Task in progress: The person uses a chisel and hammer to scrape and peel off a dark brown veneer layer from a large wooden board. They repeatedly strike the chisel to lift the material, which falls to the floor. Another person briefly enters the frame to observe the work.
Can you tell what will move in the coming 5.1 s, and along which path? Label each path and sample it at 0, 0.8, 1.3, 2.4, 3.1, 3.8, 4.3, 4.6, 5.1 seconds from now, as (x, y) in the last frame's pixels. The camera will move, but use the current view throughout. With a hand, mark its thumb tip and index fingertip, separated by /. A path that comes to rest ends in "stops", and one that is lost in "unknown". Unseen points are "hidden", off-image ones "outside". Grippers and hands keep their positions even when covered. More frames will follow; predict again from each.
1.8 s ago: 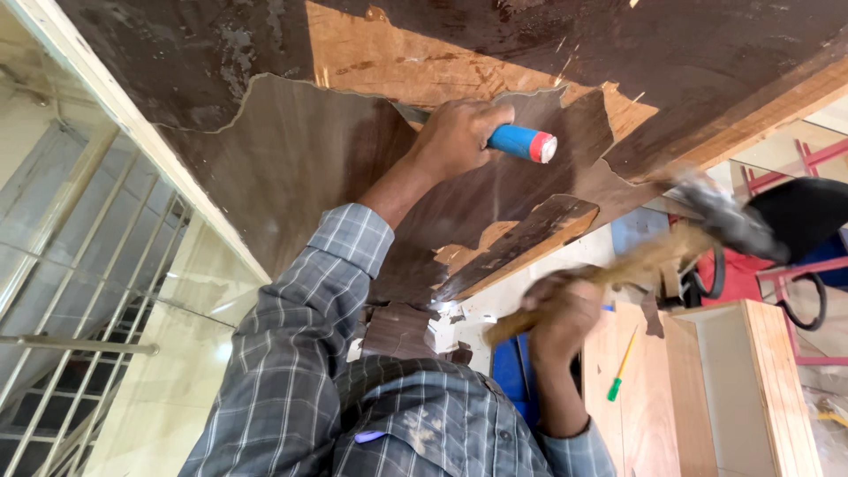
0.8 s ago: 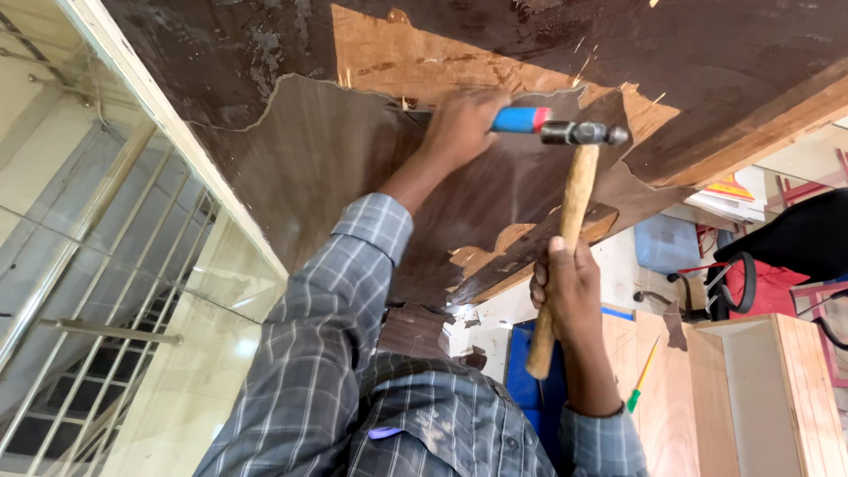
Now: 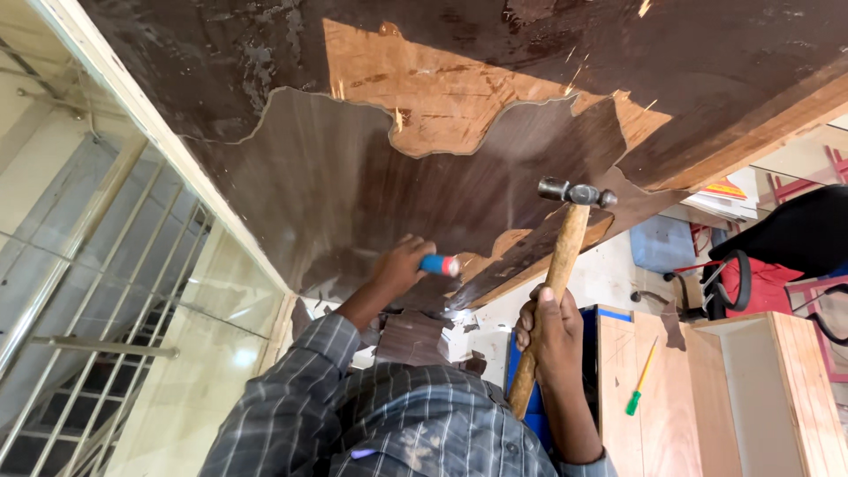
chisel with blue and red handle: (432, 264) (490, 197) (475, 136) (483, 116) (479, 131) (469, 109) (453, 95) (457, 160) (455, 133)
ball-peen hammer with wooden handle: (564, 258) (550, 267) (538, 259) (551, 223) (576, 230) (596, 301) (515, 206) (554, 213) (554, 227)
left hand: (430, 266)/(435, 245) (474, 190)/(485, 178) (486, 137)/(472, 122) (490, 120)/(478, 91) (487, 128)/(473, 112) (488, 118)/(471, 91) (477, 95)/(466, 81) (470, 152)/(462, 138) (473, 120)/(458, 110)
right hand: (549, 290)/(534, 301) (527, 303)/(516, 309) (516, 289)/(505, 297) (507, 259)/(499, 271) (530, 260)/(523, 266) (559, 305)/(551, 308) (479, 241)/(477, 257) (494, 246)/(491, 257) (503, 255)/(496, 266)

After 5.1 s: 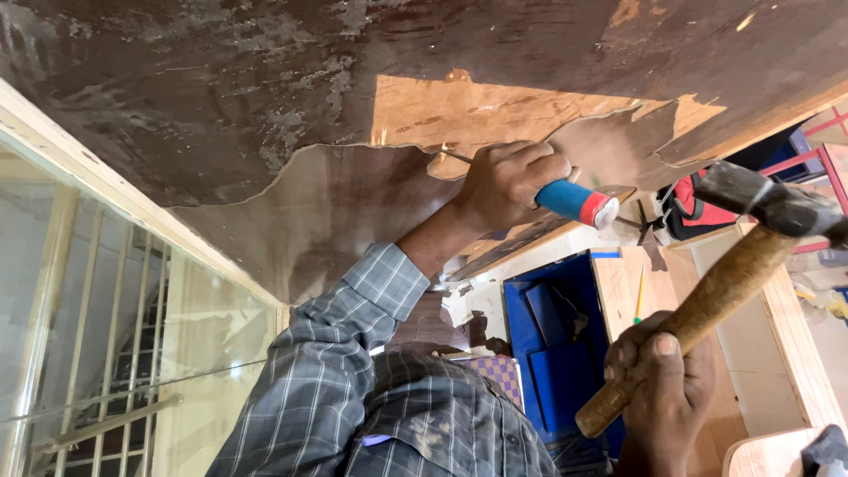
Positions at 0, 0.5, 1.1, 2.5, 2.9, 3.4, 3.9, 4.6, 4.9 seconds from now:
chisel with blue and red handle: (559, 197) (561, 183) (565, 168) (551, 194) (565, 162) (557, 142) (498, 127) (556, 237) (554, 217)
ball-peen hammer with wooden handle: (716, 298) (732, 323) (673, 278) (629, 299) (646, 293) (657, 255) (605, 238) (684, 301) (694, 314)
left hand: (578, 182)/(560, 174) (582, 169)/(561, 160) (570, 160)/(567, 147) (574, 180)/(556, 168) (580, 160)/(564, 141) (570, 130)/(552, 126) (508, 131)/(495, 94) (563, 221)/(563, 211) (568, 207)/(555, 200)
right hand: (671, 334)/(642, 333) (665, 355)/(634, 362) (641, 323)/(627, 328) (609, 334)/(590, 337) (622, 333)/(603, 340) (639, 300)/(630, 301) (602, 288)/(594, 297) (651, 336)/(633, 337) (653, 353)/(627, 347)

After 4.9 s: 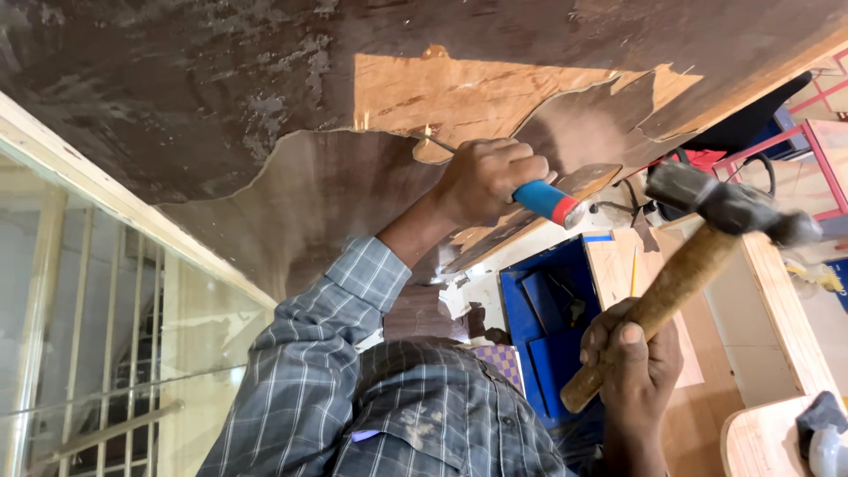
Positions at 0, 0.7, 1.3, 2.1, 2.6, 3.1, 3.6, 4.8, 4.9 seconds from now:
chisel with blue and red handle: (535, 197) (539, 155) (535, 146) (535, 141) (526, 145) (519, 203) (531, 171) (532, 153) (529, 149)
ball-peen hammer with wooden handle: (676, 286) (644, 295) (630, 261) (634, 251) (675, 253) (589, 273) (598, 274) (633, 279) (599, 256)
left hand: (548, 187)/(535, 181) (560, 143)/(533, 144) (544, 147)/(535, 135) (539, 138)/(532, 129) (524, 143)/(523, 134) (521, 194)/(515, 188) (542, 160)/(528, 156) (535, 151)/(528, 142) (533, 150)/(527, 140)
right hand: (637, 327)/(612, 323) (596, 311)/(584, 303) (604, 290)/(586, 294) (611, 286)/(589, 293) (628, 278)/(606, 282) (567, 303)/(550, 310) (579, 305)/(557, 311) (597, 295)/(581, 301) (572, 287)/(560, 299)

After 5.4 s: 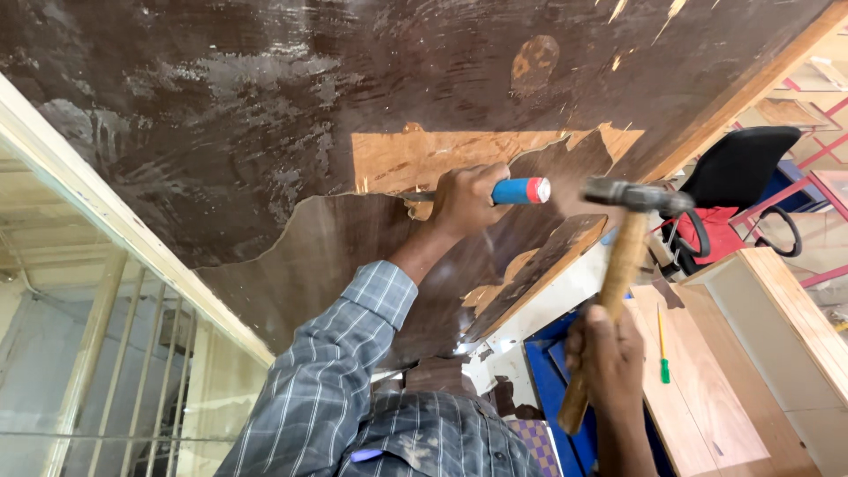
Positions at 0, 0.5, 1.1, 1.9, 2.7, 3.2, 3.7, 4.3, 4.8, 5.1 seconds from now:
chisel with blue and red handle: (509, 192) (509, 197) (520, 266) (480, 205) (449, 168) (417, 152) (416, 163) (396, 145) (397, 170) (402, 249)
ball-peen hammer with wooden handle: (617, 276) (649, 271) (644, 274) (614, 277) (597, 268) (537, 258) (513, 235) (498, 223) (508, 195) (556, 256)
left hand: (511, 192)/(502, 186) (508, 196)/(501, 187) (522, 263)/(517, 255) (499, 196)/(483, 198) (482, 173)/(463, 160) (428, 181)/(420, 123) (421, 188)/(424, 143) (408, 171)/(406, 138) (396, 196)/(401, 157) (399, 262)/(402, 239)
right hand: (598, 308)/(584, 322) (601, 293)/(586, 309) (621, 303)/(603, 311) (592, 307)/(577, 320) (580, 300)/(563, 307) (532, 297)/(525, 287) (507, 280)/(506, 266) (500, 267)/(497, 242) (514, 249)/(507, 228) (552, 306)/(540, 282)

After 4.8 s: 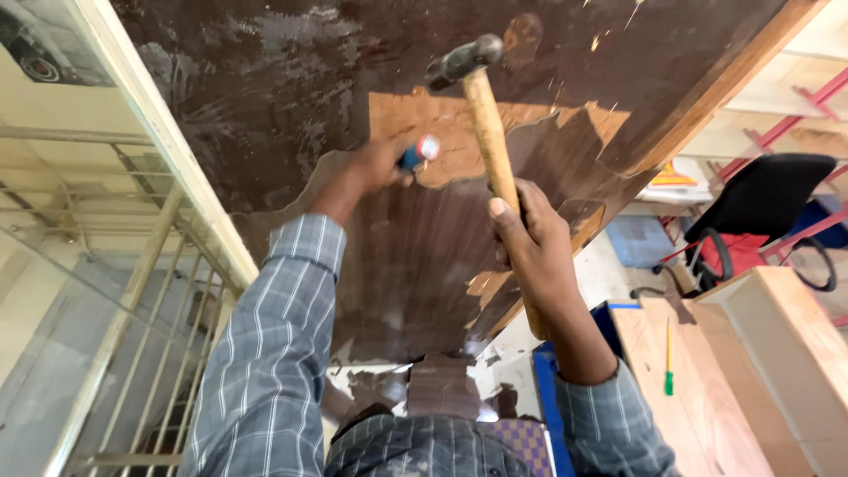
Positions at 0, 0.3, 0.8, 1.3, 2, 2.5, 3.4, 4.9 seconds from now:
chisel with blue and red handle: (412, 158) (411, 230) (438, 144) (432, 145) (430, 141) (433, 129) (429, 147) (433, 138)
ball-peen hammer with wooden handle: (494, 159) (535, 218) (545, 218) (529, 220) (510, 187) (502, 172) (522, 199) (507, 197)
left hand: (409, 182)/(417, 147) (407, 243)/(412, 221) (439, 165)/(446, 123) (441, 166)/(441, 128) (439, 161)/(440, 126) (434, 152)/(436, 126) (435, 170)/(438, 132) (436, 162)/(437, 127)
right hand: (495, 204)/(494, 191) (526, 259)/(521, 243) (538, 262)/(534, 249) (525, 261)/(517, 248) (502, 233)/(506, 216) (494, 212)/(500, 202) (518, 240)/(516, 227) (490, 250)/(504, 241)

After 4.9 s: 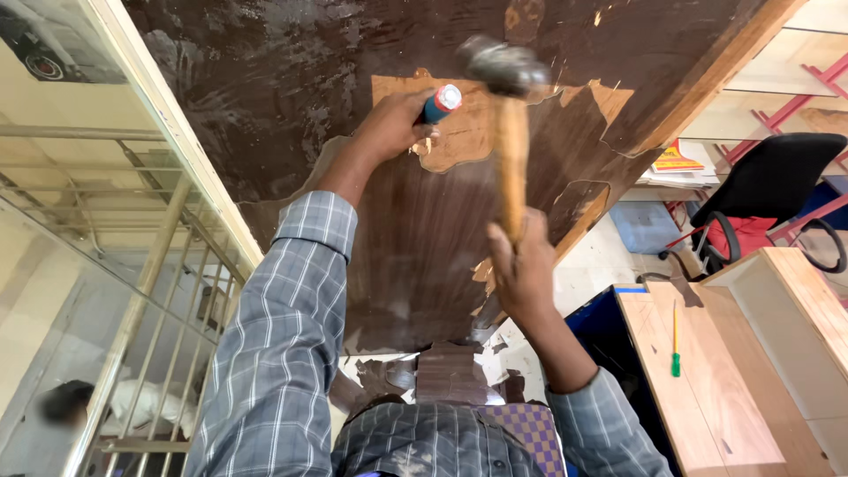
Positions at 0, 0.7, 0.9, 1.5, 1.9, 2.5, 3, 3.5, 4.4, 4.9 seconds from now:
chisel with blue and red handle: (435, 109) (438, 94) (438, 97) (436, 104) (432, 119) (437, 232) (475, 196) (471, 166) (393, 283) (413, 345)
ball-peen hammer with wooden handle: (511, 166) (537, 135) (534, 135) (515, 147) (508, 168) (494, 317) (528, 309) (523, 288) (467, 275) (454, 282)
left hand: (438, 134)/(439, 97) (438, 123)/(442, 87) (437, 124)/(440, 89) (437, 129)/(436, 94) (432, 136)/(432, 106) (426, 223)/(439, 212) (457, 197)/(470, 182) (471, 178)/(466, 155) (406, 286)/(401, 278) (409, 356)/(410, 333)
right hand: (494, 220)/(508, 212) (523, 201)/(524, 213) (509, 195)/(515, 199) (507, 196)/(509, 207) (505, 213)/(509, 227) (493, 351)/(492, 367) (517, 340)/(510, 355) (512, 324)/(507, 336) (467, 312)/(470, 323) (456, 327)/(460, 335)

